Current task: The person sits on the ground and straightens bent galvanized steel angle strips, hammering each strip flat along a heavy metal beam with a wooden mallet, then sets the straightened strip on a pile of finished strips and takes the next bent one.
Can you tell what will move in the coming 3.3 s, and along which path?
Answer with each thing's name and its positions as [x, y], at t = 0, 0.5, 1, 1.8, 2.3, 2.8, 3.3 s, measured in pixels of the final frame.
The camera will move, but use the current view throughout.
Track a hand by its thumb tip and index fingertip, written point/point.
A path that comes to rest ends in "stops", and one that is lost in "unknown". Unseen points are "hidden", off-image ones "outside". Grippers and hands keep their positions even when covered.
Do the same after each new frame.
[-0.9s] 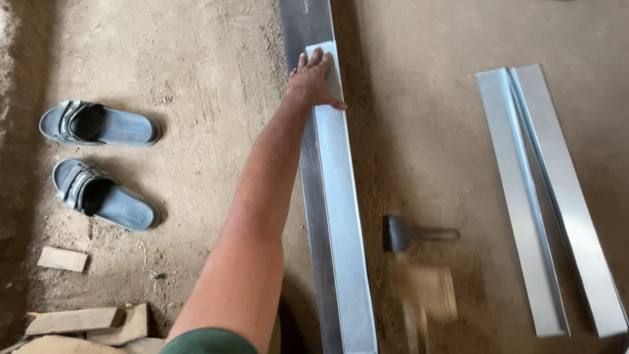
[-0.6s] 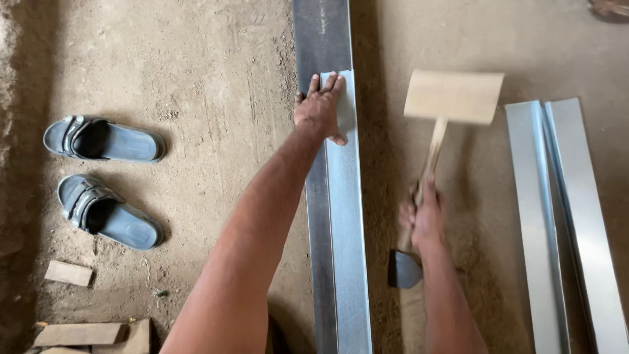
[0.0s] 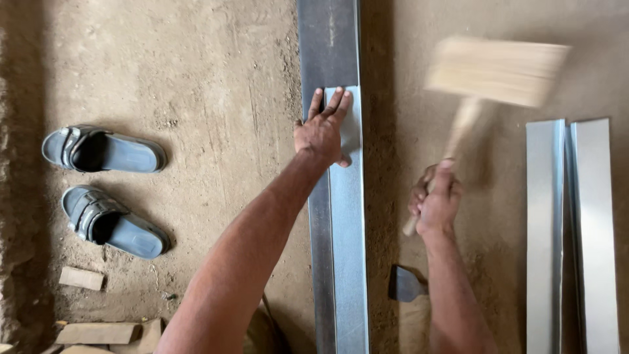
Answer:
wooden mallet: [484, 93] [410, 97] [469, 107] [511, 109] [431, 136] [417, 170] [515, 207]
left hand: [344, 170]/[349, 91] [343, 169]/[348, 91] [343, 169]/[348, 90] [343, 163]/[349, 83] [344, 160]/[350, 78] [342, 151]/[348, 72] [368, 116]/[358, 75]
right hand: [427, 168]/[413, 181] [421, 166]/[408, 187] [420, 176]/[407, 195] [425, 186]/[412, 205] [422, 216]/[410, 232] [420, 241]/[411, 261] [453, 267]/[430, 274]

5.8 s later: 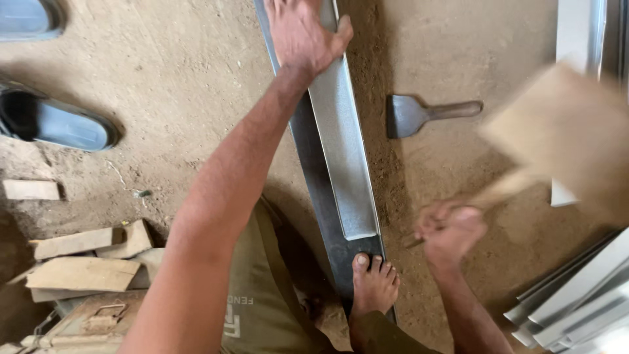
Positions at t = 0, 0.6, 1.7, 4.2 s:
wooden mallet: [550, 152] [528, 185] [551, 261] [530, 163]
left hand: [344, 20]/outside [354, 74]/[336, 29] [362, 131]/[346, 87] outside
right hand: [466, 204]/[449, 210] [455, 227]/[432, 237] [469, 290]/[445, 291] [402, 155]/[399, 160]

